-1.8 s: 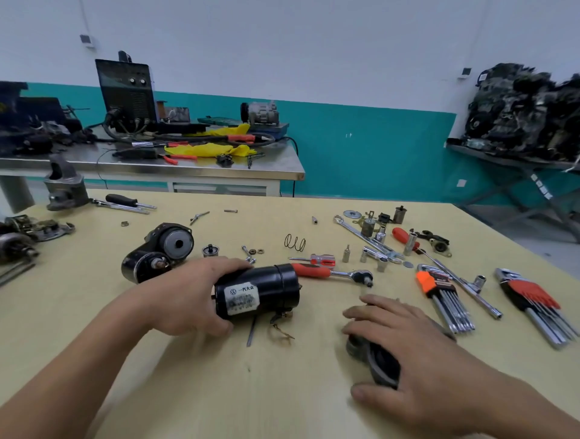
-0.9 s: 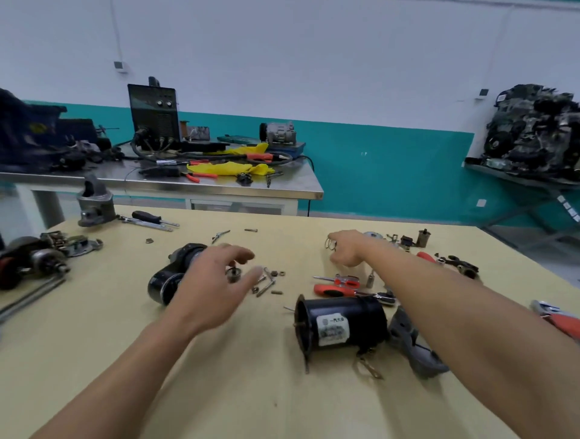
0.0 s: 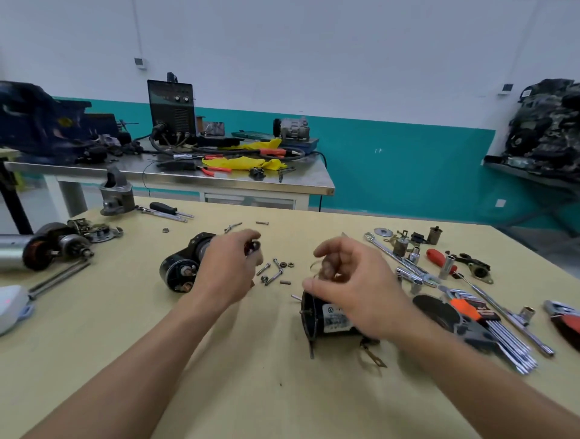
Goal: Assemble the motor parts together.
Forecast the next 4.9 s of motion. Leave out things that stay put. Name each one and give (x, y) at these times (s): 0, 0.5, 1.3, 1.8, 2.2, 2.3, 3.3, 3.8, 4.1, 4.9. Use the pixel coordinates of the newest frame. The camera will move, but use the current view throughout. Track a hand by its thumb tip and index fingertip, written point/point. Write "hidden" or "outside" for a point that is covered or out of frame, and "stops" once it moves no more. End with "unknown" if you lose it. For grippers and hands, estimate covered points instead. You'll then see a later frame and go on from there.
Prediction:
wire coil spring: (320, 267) (346, 292) hidden hidden (331, 271) hidden hidden hidden hidden hidden
cylindrical metal solenoid plunger: (251, 247) (326, 270) (336, 277) (324, 278) (306, 258) (329, 265) (357, 266) (363, 275) (358, 278) (351, 287)
tan forked shift lever: (224, 294) (224, 294) (224, 294) (224, 294) (224, 294) (224, 294) hidden hidden (306, 286) (331, 296)
left hand: (254, 249)/(259, 234) (323, 269)/(325, 244) (337, 280)/(338, 256) (338, 282)/(335, 264) (294, 244)/(296, 235) (321, 256)/(326, 247) (255, 286)/(247, 270) (234, 285)/(236, 262) (315, 298)/(328, 258) (347, 302)/(344, 271)
right hand: (301, 288)/(310, 257) (322, 296)/(341, 217) (315, 292)/(330, 237) (325, 312)/(323, 253) (376, 236)/(364, 241) (391, 233)/(361, 239) (360, 254)/(348, 272) (363, 255)/(362, 283) (361, 242)/(349, 282) (353, 251)/(353, 296)

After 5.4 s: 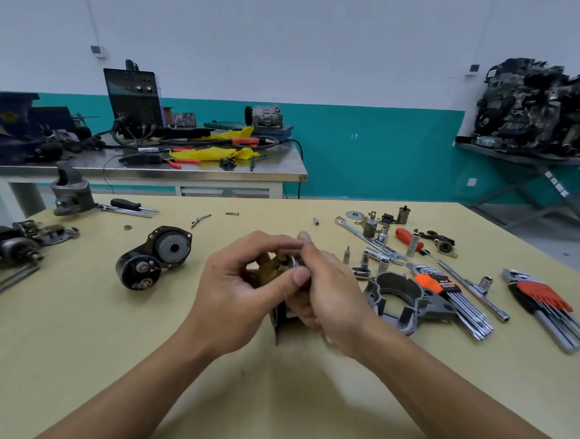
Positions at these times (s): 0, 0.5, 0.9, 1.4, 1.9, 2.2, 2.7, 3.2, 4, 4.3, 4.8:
cylindrical metal solenoid plunger: (292, 267) (235, 238) (244, 251) (285, 249) (330, 236) (322, 246) (323, 248) (350, 245) (335, 265) (327, 262) (318, 271)
tan forked shift lever: (267, 269) (259, 262) (254, 257) (248, 251) (311, 217) (299, 228) (285, 212) (315, 223) (311, 230) (309, 229) (301, 224)
black solenoid and pinion drive assembly: (154, 257) (154, 257) (154, 257) (154, 257) (162, 248) (171, 248) (233, 227) (283, 258) (292, 274) stops
left hand: (306, 271)/(305, 242) (231, 218)/(236, 224) (246, 228)/(249, 235) (251, 213)/(243, 218) (184, 259)/(170, 233) (180, 253)/(171, 234) (210, 201)/(242, 210) (250, 222)/(294, 234) (265, 242)/(289, 233) (277, 234)/(306, 238) (281, 257)/(311, 232)
right hand: (302, 231)/(278, 267) (286, 324)/(275, 259) (276, 320)/(268, 248) (262, 258)/(261, 242) (313, 225)/(326, 216) (302, 237)/(309, 224) (318, 205)/(308, 217) (324, 222)/(326, 233) (333, 225)/(328, 243) (331, 218)/(307, 236) (318, 230)/(303, 236)

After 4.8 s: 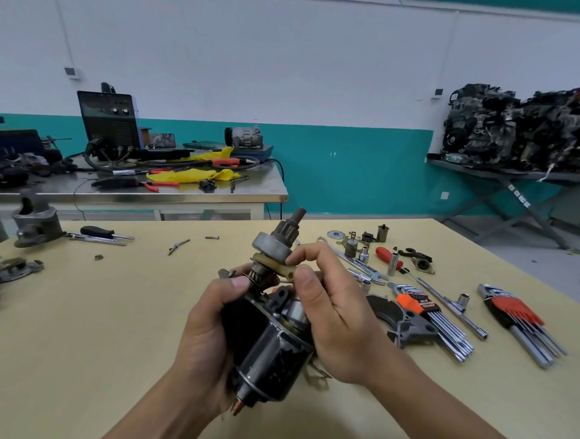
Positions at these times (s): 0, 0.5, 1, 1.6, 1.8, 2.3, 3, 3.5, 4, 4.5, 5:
black cylindrical motor body with white label: (281, 332) (281, 332) (281, 332) (281, 332) (281, 332) (281, 332) (289, 322) (254, 323) (258, 321) (267, 326) (263, 324)
cylindrical metal solenoid plunger: (297, 310) (314, 304) (281, 296) (260, 290) (260, 290) (260, 290) (260, 290) hidden hidden hidden hidden
tan forked shift lever: (276, 266) (272, 265) (239, 267) (239, 272) stops
black solenoid and pinion drive assembly: (269, 319) (241, 301) (177, 274) (186, 280) (192, 280) (229, 270) (319, 250) (302, 250) (299, 260) (298, 265) (287, 272)
left hand: (258, 297)/(289, 264) (230, 272)/(244, 250) (164, 243)/(178, 243) (177, 244)/(178, 250) (177, 244)/(192, 245) (211, 234)/(223, 238) (263, 354)/(265, 305) (266, 318)/(253, 254) (272, 321)/(266, 279) (297, 323)/(275, 281) (284, 326)/(269, 281)
right hand: (296, 266)/(282, 269) (309, 260)/(293, 260) (251, 283)/(251, 263) (244, 244)/(261, 242) (244, 295)/(250, 263) (224, 291)/(223, 266) (320, 251)/(312, 238) (304, 263)/(295, 247) (303, 271)/(296, 254) (307, 267)/(295, 253) (290, 269)/(283, 259)

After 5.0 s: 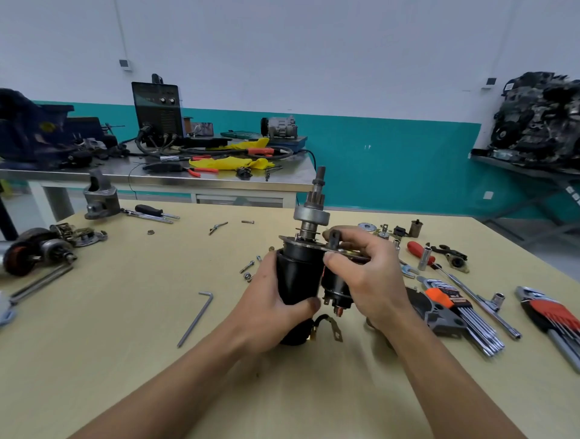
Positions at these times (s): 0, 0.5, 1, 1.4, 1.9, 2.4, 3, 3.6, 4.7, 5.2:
black cylindrical motor body with white label: (298, 297) (295, 306) (286, 302) (295, 300) (292, 301) (290, 297) (295, 299) (292, 304) (292, 298) (289, 305)
black solenoid and pinion drive assembly: (324, 251) (322, 256) (309, 252) (320, 260) (318, 261) (315, 256) (321, 259) (318, 261) stops
left hand: (316, 302)/(304, 262) (316, 310)/(306, 268) (302, 307)/(299, 264) (314, 310)/(308, 255) (312, 311)/(307, 256) (303, 309)/(304, 259) (313, 305)/(314, 254) (314, 305)/(325, 271) (316, 298)/(319, 264) (311, 305)/(324, 267)
right hand: (325, 251)/(319, 241) (326, 246)/(315, 242) (305, 255)/(301, 236) (317, 271)/(312, 246) (312, 273)/(308, 248) (317, 262)/(307, 241) (318, 266)/(311, 243) (320, 278)/(312, 248) (312, 266)/(310, 245) (320, 269)/(311, 245)

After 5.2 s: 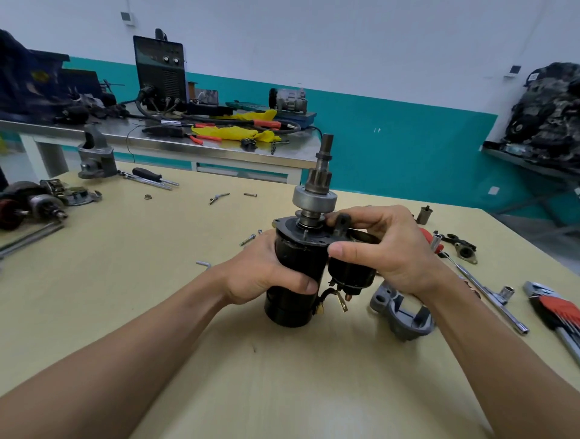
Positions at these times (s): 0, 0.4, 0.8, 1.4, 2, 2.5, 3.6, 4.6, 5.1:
black solenoid and pinion drive assembly: (326, 234) (332, 232) (332, 232) (325, 230) (323, 227) (335, 219) (325, 235) (320, 239) (326, 240)
left hand: (316, 283)/(333, 245) (320, 284)/(328, 251) (322, 284)/(329, 255) (325, 276)/(332, 245) (329, 263)/(323, 248) (335, 281)/(328, 256) (330, 285)/(332, 257) (316, 287)/(331, 251) (320, 286)/(321, 243)
right hand: (331, 246)/(322, 219) (338, 222)/(327, 192) (298, 213)/(311, 195) (333, 217)/(325, 222) (327, 199)/(320, 221) (342, 201)/(334, 218) (338, 218)/(327, 231) (334, 223)/(321, 227) (341, 227)/(328, 229)

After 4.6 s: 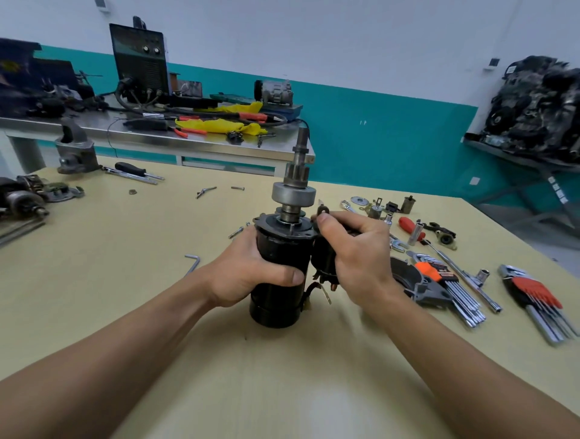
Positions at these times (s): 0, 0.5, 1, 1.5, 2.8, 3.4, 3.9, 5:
black cylindrical motor body with white label: (280, 278) (281, 277) (283, 268) (289, 268) (295, 269) (287, 275) stops
black solenoid and pinion drive assembly: (307, 228) (312, 229) (312, 229) (321, 241) (321, 228) (311, 234) (313, 236) (322, 234)
left hand: (304, 274)/(318, 240) (307, 273)/(308, 232) (304, 271)/(302, 223) (314, 281)/(300, 223) (321, 268)/(308, 220) (312, 262)/(314, 223) (315, 253)/(314, 222) (326, 248)/(314, 220)
right hand: (320, 213)/(307, 217) (326, 216)/(314, 218) (327, 220)/(320, 201) (329, 231)/(323, 223) (322, 206)/(321, 211) (317, 216)/(309, 221) (324, 221)/(312, 208) (286, 196)/(308, 194)

